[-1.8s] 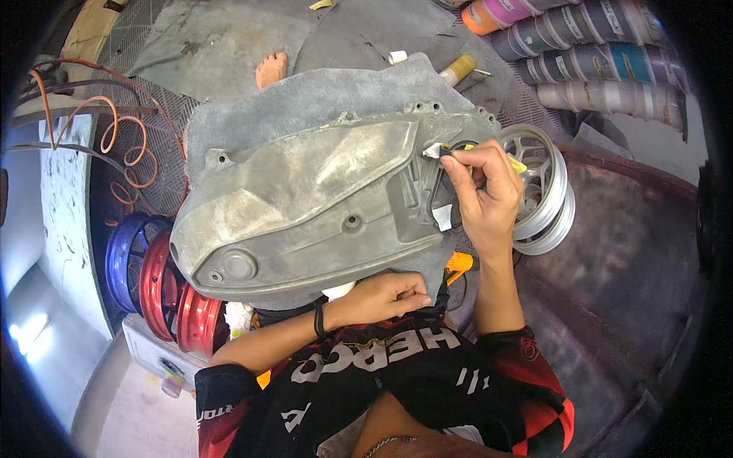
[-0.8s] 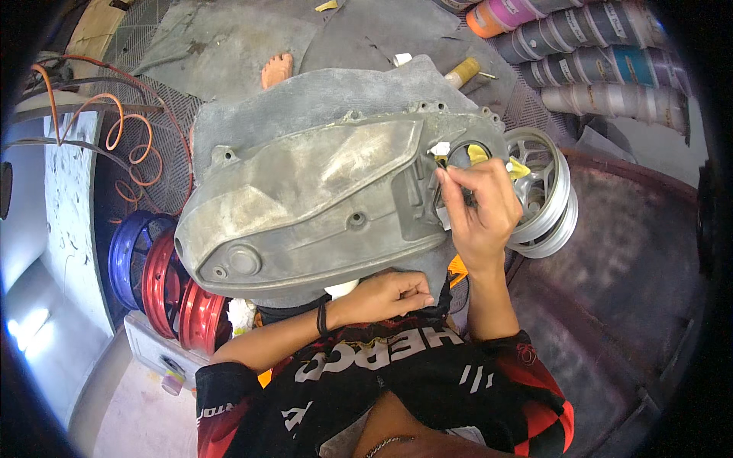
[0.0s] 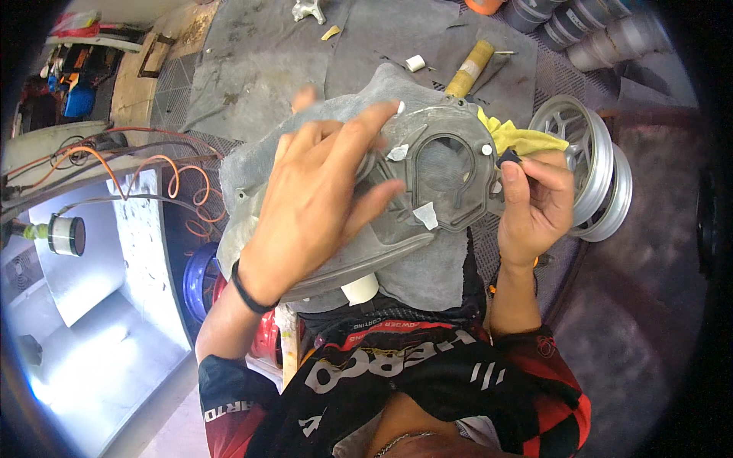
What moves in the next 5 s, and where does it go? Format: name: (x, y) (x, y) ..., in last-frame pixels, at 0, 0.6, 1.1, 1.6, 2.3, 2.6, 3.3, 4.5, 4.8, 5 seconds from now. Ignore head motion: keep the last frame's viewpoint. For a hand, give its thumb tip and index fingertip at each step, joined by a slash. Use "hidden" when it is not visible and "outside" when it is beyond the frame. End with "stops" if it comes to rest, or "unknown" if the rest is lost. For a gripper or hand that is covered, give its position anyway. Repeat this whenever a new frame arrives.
small folded black sandpaper piece: (508, 157) (526, 160) (520, 160) (523, 161) (507, 163) (456, 201) (440, 218) hidden hidden (434, 195)
small white tape scrap: (397, 152) (397, 152) (397, 152) (396, 151) (347, 92) hidden hidden hidden hidden hidden
left hand: (384, 187)/(390, 103) (378, 160)/(402, 94) (387, 153)/(407, 81) (376, 154)/(397, 89) (378, 102)/(353, 97) (360, 238)/(311, 256) (438, 326)/(424, 322) (453, 302)/(429, 310) (448, 301)/(434, 304) (443, 303)/(439, 300)
right hand: (500, 164)/(521, 161) (517, 169)/(536, 165) (514, 170)/(532, 164) (515, 170)/(533, 167) (499, 172)/(519, 165) (461, 211)/(467, 197) (459, 225)/(446, 213) (454, 198)/(437, 195) (456, 201)/(440, 195) (451, 204)/(439, 193)

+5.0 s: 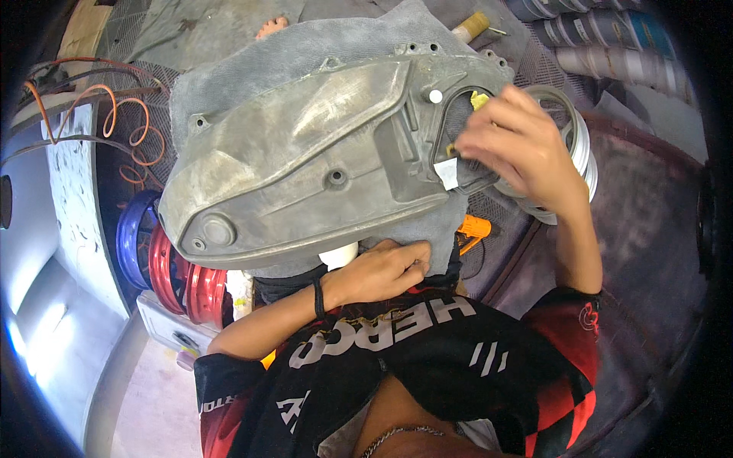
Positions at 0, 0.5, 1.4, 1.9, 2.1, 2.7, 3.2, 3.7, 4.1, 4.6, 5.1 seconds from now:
small folded black sandpaper piece: (451, 150) (467, 162) (454, 178) (454, 174) (446, 175) (458, 170) (460, 157) (445, 162) (462, 160) (432, 170) (455, 165)
right hand: (467, 163)/(460, 149) (467, 180)/(475, 165) (458, 186)/(463, 175) (467, 184)/(461, 165) (460, 183)/(455, 164) (462, 176)/(466, 150) (476, 161)/(485, 133) (458, 167)/(467, 153) (474, 166)/(480, 157) (460, 173)/(460, 161) (460, 177)/(458, 164)

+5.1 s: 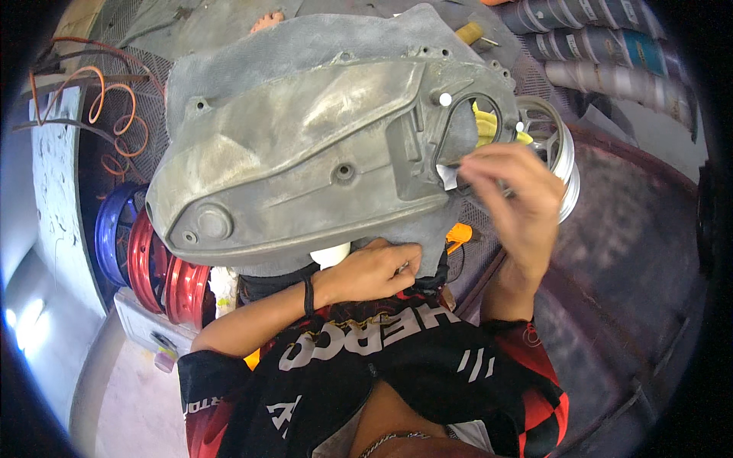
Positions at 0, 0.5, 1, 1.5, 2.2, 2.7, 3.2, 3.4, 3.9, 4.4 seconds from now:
small folded black sandpaper piece: (454, 167) (434, 170) (439, 183) (450, 184) (432, 183) (465, 180) (453, 190) (455, 176) (445, 193) (447, 188)
right hand: (458, 179)/(458, 166) (449, 184)/(449, 170) (451, 190)/(444, 173) (449, 190)/(444, 164) (446, 187)/(441, 162) (473, 185)/(489, 168) (457, 193)/(469, 179) (459, 187)/(469, 173) (455, 201)/(460, 194) (453, 196)/(457, 186)

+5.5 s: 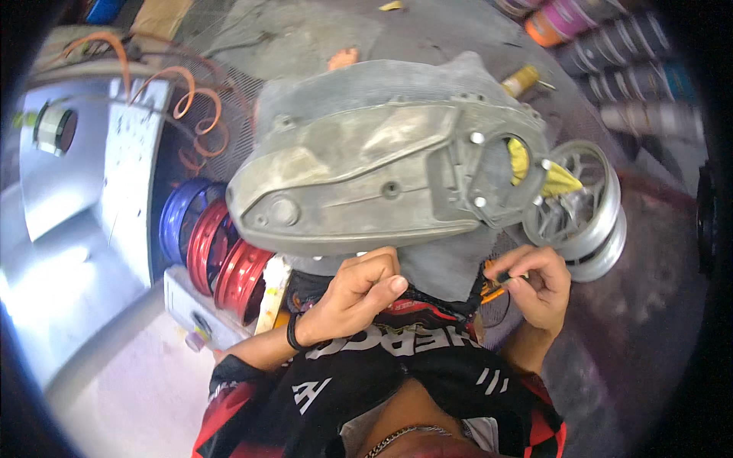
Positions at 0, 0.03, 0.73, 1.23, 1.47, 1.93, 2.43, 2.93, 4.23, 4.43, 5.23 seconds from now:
small folded black sandpaper piece: (503, 277) (506, 280) hidden hidden hidden hidden (421, 285) (419, 292) (407, 290) (412, 291) hidden
roll of white masking tape: (380, 262) (380, 262) (380, 262) (382, 260) (383, 258) (384, 262) (379, 277) (376, 281) (364, 273) (363, 288) (379, 299)
small white tape scrap: hidden hidden (231, 249) (246, 245) (253, 256) (258, 255) hidden hidden hidden hidden hidden
left hand: (404, 280)/(381, 290) (398, 279)/(375, 288) (223, 239)/(230, 236) (248, 242)/(245, 230) (252, 247)/(248, 240) (248, 252)/(249, 245) (241, 251)/(235, 250) (224, 257)/(222, 250) (337, 308)/(355, 280) (339, 313)/(354, 286) (353, 292)/(355, 279)
right hand: (503, 281)/(507, 273) (501, 281)/(502, 273) (418, 275)/(404, 252) (407, 274)/(401, 259) (404, 270)/(400, 251) (400, 276)/(399, 259) (393, 295)/(400, 281) (388, 300)/(396, 284) (373, 290)/(379, 286) (382, 296)/(385, 282) (384, 336)/(398, 309)

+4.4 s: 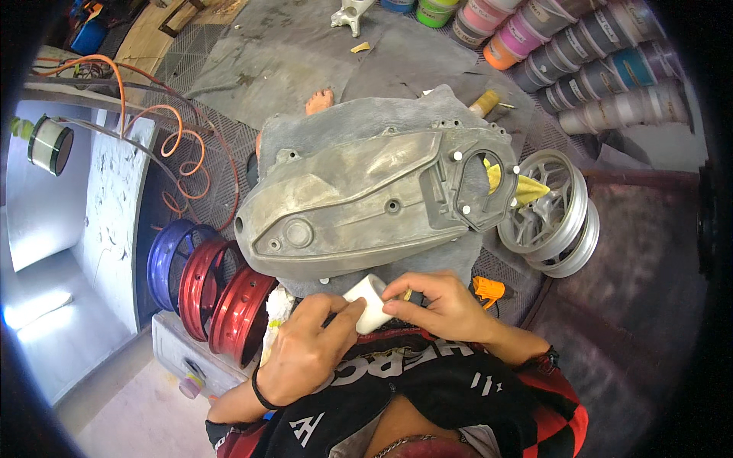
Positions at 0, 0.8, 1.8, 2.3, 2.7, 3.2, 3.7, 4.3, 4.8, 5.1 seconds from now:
roll of white masking tape: (369, 303) (387, 309) (401, 296) (420, 285) (417, 273) (400, 263) (392, 269) (390, 281) (393, 285) (389, 287)
strip of white masking tape: hidden hidden hidden (374, 296) (367, 290) (355, 292) hidden hidden (343, 313) (325, 288)
left hand: (350, 332)/(362, 301) (362, 306)/(363, 294) (364, 297)/(363, 283) (353, 295)/(349, 287) (340, 293)/(337, 282) (368, 312)/(334, 250) (363, 293)/(360, 286) (360, 301)/(356, 295) (346, 293)/(345, 280) (322, 281)/(313, 260)
right hand: (389, 307)/(388, 295) (398, 343)/(406, 315) (405, 329)/(421, 295) (414, 314)/(435, 279) (408, 304)/(428, 267) (395, 307)/(408, 275) (379, 299)/(396, 291) (375, 306)/(396, 302) (383, 316)/(399, 304) (402, 320)/(400, 312)

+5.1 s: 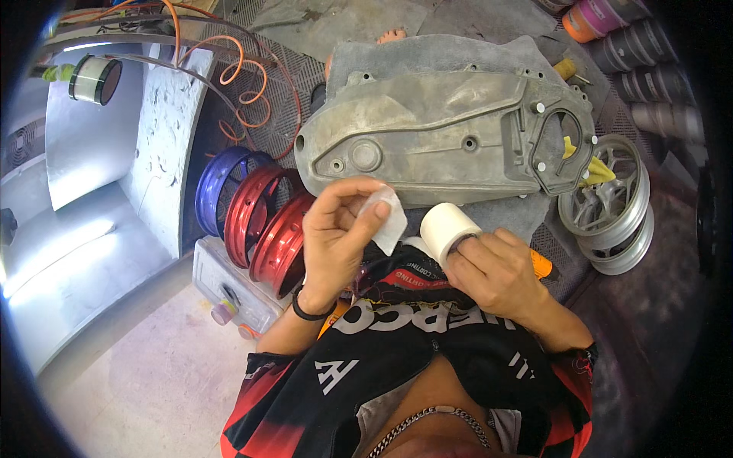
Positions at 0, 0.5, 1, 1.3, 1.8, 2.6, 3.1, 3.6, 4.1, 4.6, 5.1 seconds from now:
small folded black sandpaper piece: hidden hidden hidden hidden hidden hidden hidden hidden (606, 78) (580, 75) (573, 76)
roll of white masking tape: (449, 234) hidden hidden hidden hidden (436, 225) (436, 225) (436, 225) hidden hidden hidden
strip of white masking tape: (385, 220) (427, 251) (442, 229) (441, 244) (433, 224) (449, 207) (514, 113) (544, 63) (543, 57) (533, 70) (530, 71)
strip of white masking tape: hidden hidden hidden hidden hidden (414, 184) (393, 45) (522, 11) (524, 16) (513, 30) (509, 31)
left hand: (383, 213)/(376, 188) (423, 240)/(426, 215) (426, 207)/(409, 141) (430, 219)/(435, 199) (429, 206)/(429, 196) (420, 193)/(416, 154) (403, 116)/(343, 21) (522, 54)/(508, 44) (522, 45)/(512, 37) (512, 61)/(504, 52) (503, 62)/(497, 53)
right hand: (456, 271)/(457, 261) (444, 238)/(451, 218) (460, 220)/(470, 210) (453, 225)/(463, 215) (448, 217)/(460, 213) (453, 229)/(457, 227) (542, 138)/(539, 106) (568, 84)/(566, 62) (567, 67)/(571, 41) (548, 75)/(543, 47) (542, 76)/(538, 50)

